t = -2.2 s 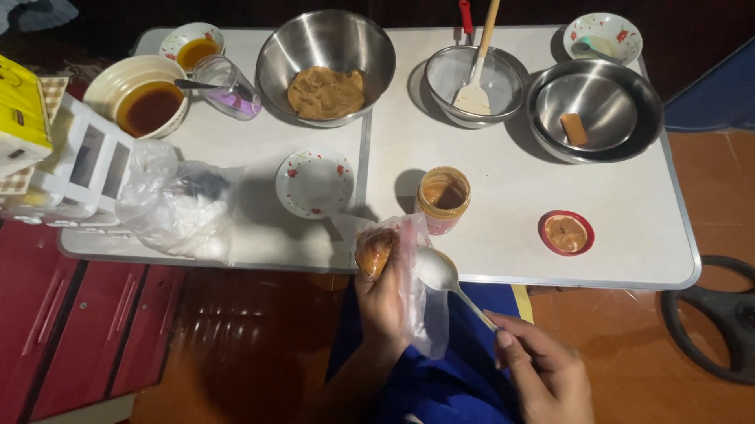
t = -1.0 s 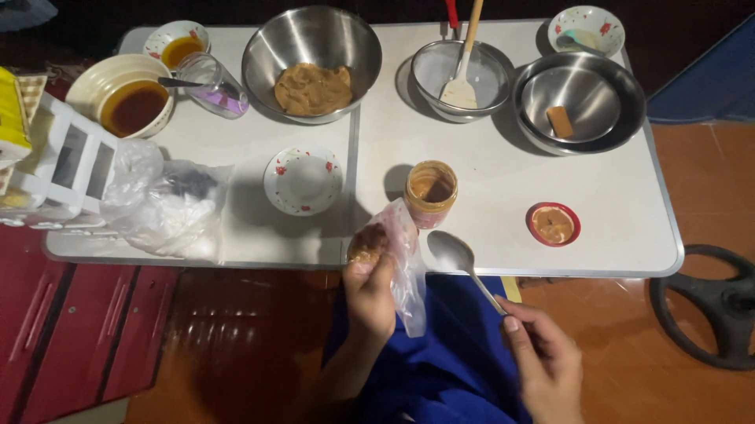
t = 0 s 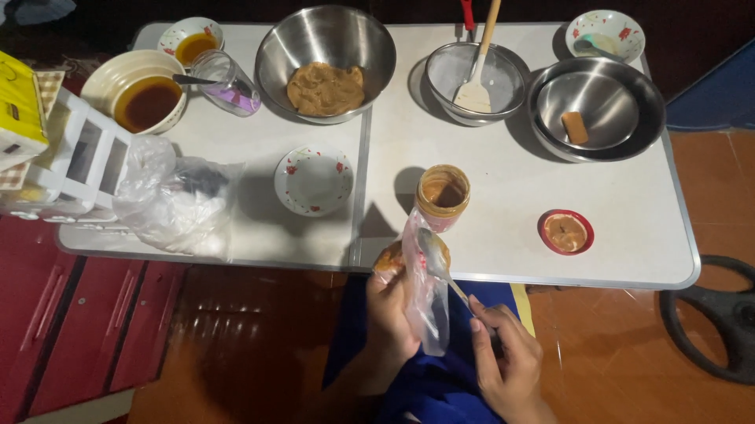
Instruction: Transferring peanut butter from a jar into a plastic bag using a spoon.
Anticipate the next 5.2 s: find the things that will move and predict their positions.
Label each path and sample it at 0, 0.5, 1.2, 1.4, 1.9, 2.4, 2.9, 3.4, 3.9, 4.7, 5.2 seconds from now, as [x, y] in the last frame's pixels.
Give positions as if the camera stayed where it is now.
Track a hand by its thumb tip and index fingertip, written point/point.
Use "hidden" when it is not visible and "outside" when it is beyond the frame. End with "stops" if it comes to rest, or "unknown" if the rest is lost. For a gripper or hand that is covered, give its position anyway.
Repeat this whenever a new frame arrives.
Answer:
metal spoon: [453, 285] [483, 282] [470, 218] [501, 230] [589, 234] [406, 207] [511, 246] [455, 301] [450, 287] [458, 286] [477, 288]
clear plastic piping bag with peanut butter: [415, 269] [409, 265] [409, 274] [384, 272] [401, 277] [397, 290] [383, 277] [399, 267] [403, 256] [383, 251] [380, 267]
left hand: [416, 261]/[421, 232] [400, 260]/[402, 241] [411, 263]/[412, 234] [360, 270]/[378, 231] [376, 248]/[374, 224] [390, 242]/[382, 233] [345, 261]/[359, 232] [363, 232]/[351, 222] [433, 265]/[394, 228] [394, 253]/[365, 240] [378, 260]/[358, 246]
right hand: [476, 322]/[471, 305] [509, 329]/[495, 318] [447, 268]/[476, 281] [454, 282]/[489, 293] [496, 288]/[542, 289] [392, 273]/[431, 259] [529, 307]/[519, 313] [480, 324]/[456, 330] [469, 315]/[449, 318] [485, 321]/[468, 320] [507, 327]/[519, 299]

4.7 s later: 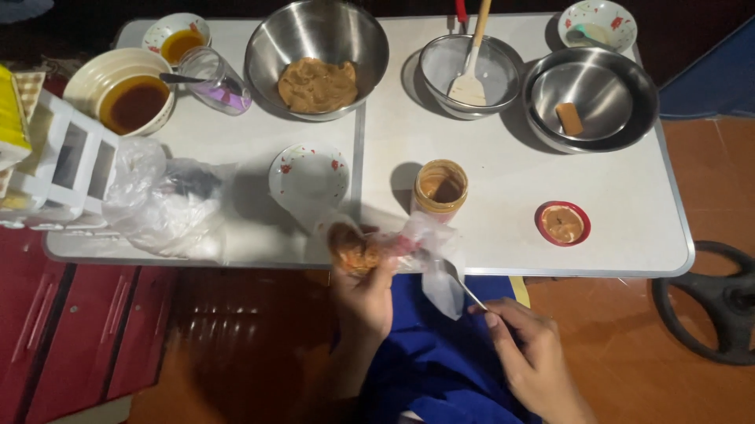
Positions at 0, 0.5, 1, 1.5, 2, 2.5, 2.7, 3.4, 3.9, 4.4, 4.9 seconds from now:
metal spoon: [460, 281] [480, 284] [477, 280] [481, 270] [449, 281] [450, 289] [447, 291] [448, 303] [447, 295] [455, 292] [488, 293]
clear plastic piping bag with peanut butter: [383, 249] [381, 265] [380, 268] [376, 257] [378, 245] [394, 253] [382, 251] [404, 264] [403, 258] [398, 239] [350, 243]
left hand: [395, 251]/[366, 238] [379, 258]/[358, 244] [384, 276]/[375, 235] [371, 268]/[373, 232] [402, 281]/[398, 225] [412, 282]/[396, 226] [398, 277]/[378, 226] [431, 294]/[429, 242] [417, 271]/[399, 230] [410, 253]/[384, 216] [361, 245]/[335, 218]
right hand: [489, 316]/[471, 315] [511, 321]/[522, 294] [501, 313]/[511, 292] [507, 310]/[500, 297] [486, 313]/[470, 307] [483, 311]/[468, 309] [482, 316]/[466, 311] [478, 338]/[467, 324] [470, 316]/[459, 308] [476, 315]/[468, 307] [511, 327]/[506, 318]

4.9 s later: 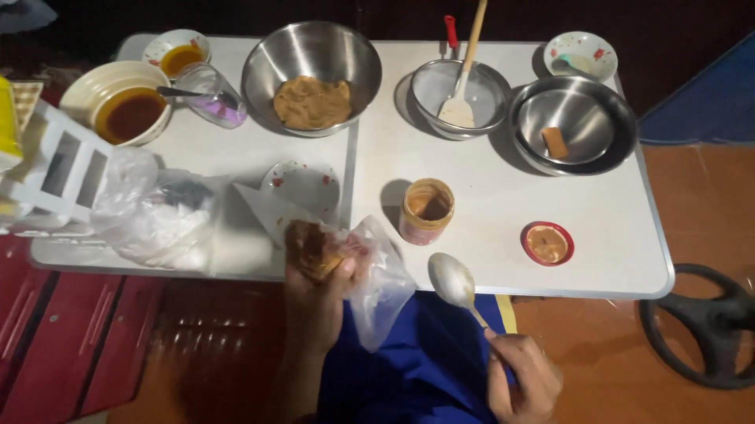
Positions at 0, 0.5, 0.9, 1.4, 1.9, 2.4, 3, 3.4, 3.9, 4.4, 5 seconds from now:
metal spoon: [474, 311] [498, 307] [520, 295] [482, 279] [501, 285] [481, 275] [495, 216] [444, 215] [364, 174] [360, 137] [356, 141]
clear plastic piping bag with peanut butter: [339, 258] [337, 265] [387, 293] [396, 306] [405, 297] [396, 302] [379, 301] [344, 299] [293, 225] [298, 189] [295, 192]
left hand: [349, 260]/[324, 233] [351, 270]/[325, 248] [388, 312]/[395, 275] [393, 313]/[383, 269] [406, 312]/[394, 261] [408, 303]/[402, 275] [392, 331]/[378, 277] [328, 316]/[325, 298] [270, 228]/[268, 222] [278, 196]/[278, 199] [271, 195]/[273, 197]
right hand: [496, 346]/[491, 337] [503, 336]/[509, 318] [484, 328]/[512, 347] [436, 316]/[470, 329] [443, 324]/[483, 333] [426, 312]/[461, 326] [422, 261]/[467, 268] [392, 261]/[436, 265] [338, 222]/[362, 226] [344, 177]/[356, 178] [341, 179]/[355, 179]

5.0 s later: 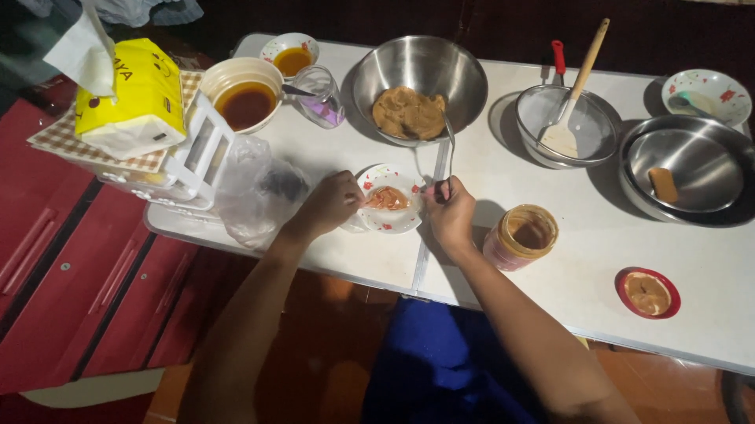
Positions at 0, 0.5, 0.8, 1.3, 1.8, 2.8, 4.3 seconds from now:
metal spoon: [451, 159] [457, 160] [455, 160] [466, 209] [537, 295] [703, 253] [585, 246]
peanut butter jar: [520, 238] [520, 238] [520, 238] [520, 238] [520, 238] [520, 239] [545, 309]
red jar lid: [646, 293] [646, 293] [646, 293] [646, 293] [646, 293] [659, 268] [578, 292]
left hand: [360, 200]/[361, 202] [359, 199]/[360, 198] [358, 188]/[360, 191] [330, 178]/[337, 166] [354, 251]/[337, 272] [534, 275]/[494, 217] [543, 349]/[546, 282]
right hand: [427, 194]/[443, 197] [432, 195]/[446, 200] [429, 196]/[445, 201] [432, 237]/[442, 246] [498, 318]/[503, 329] [632, 283]/[680, 273] [570, 317]/[610, 306]

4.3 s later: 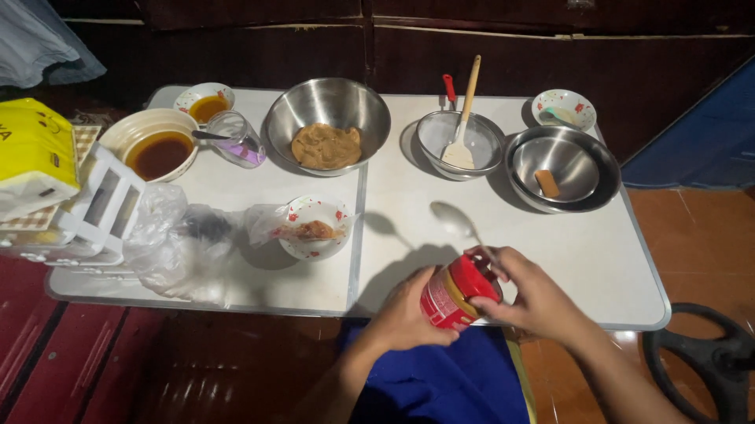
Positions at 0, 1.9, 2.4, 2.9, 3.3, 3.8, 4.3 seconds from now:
metal spoon: [479, 240] [601, 123] [581, 130] [588, 131] stops
peanut butter jar: [452, 300] hidden hidden hidden [428, 320] [452, 334] [450, 347]
red jar lid: [477, 280] hidden hidden hidden [438, 308] [473, 329] [471, 343]
right hand: [473, 304]/[502, 287] [602, 124]/[599, 130] [589, 122]/[597, 128] [595, 172]/[582, 164] [428, 360]/[429, 307] [448, 366]/[463, 323] [447, 382]/[464, 331]

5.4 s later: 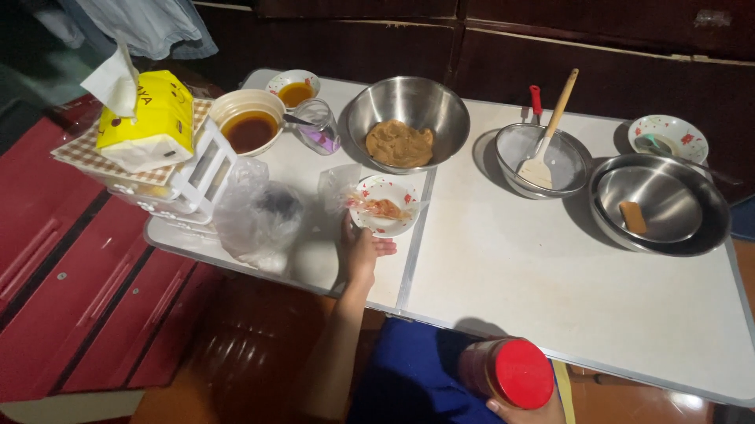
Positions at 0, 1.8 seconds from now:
peanut butter jar: [500, 371] outside
red jar lid: [524, 373] outside
small white bowl with red flowers: [383, 206] [400, 223]
right hand: [488, 402]/[516, 362] outside/[490, 400]

